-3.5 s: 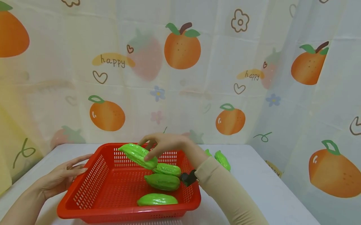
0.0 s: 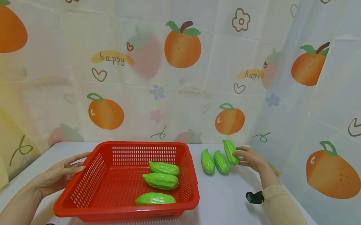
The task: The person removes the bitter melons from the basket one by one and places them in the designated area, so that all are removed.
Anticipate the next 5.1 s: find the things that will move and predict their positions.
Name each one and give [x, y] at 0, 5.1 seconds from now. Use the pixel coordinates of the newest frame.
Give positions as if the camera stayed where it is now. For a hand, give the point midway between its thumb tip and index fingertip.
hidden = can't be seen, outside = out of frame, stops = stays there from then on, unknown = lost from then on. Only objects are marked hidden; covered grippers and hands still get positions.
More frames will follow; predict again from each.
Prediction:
green bitter melon: [231, 153] [233, 163]
right hand: [230, 151] [210, 130]

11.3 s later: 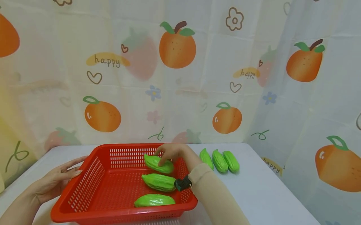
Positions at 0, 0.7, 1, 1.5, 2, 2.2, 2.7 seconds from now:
green bitter melon: [159, 164] [154, 151] [155, 147] [162, 141] [168, 139] [171, 140] [183, 141]
right hand: [153, 161] [148, 148] [150, 144] [156, 137] [162, 134] [166, 134] [177, 135]

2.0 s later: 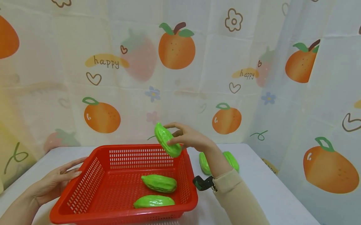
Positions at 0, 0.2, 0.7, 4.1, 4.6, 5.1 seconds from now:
green bitter melon: [168, 140] [171, 141] [182, 142] [217, 191] stops
right hand: [162, 135] [165, 135] [177, 136] [211, 182] stops

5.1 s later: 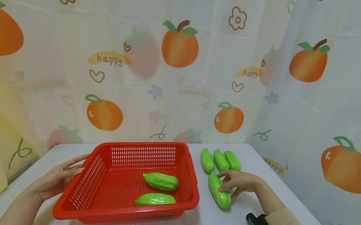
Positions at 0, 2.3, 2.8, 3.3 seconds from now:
right hand: [213, 181] [201, 149] [182, 139] [162, 138]

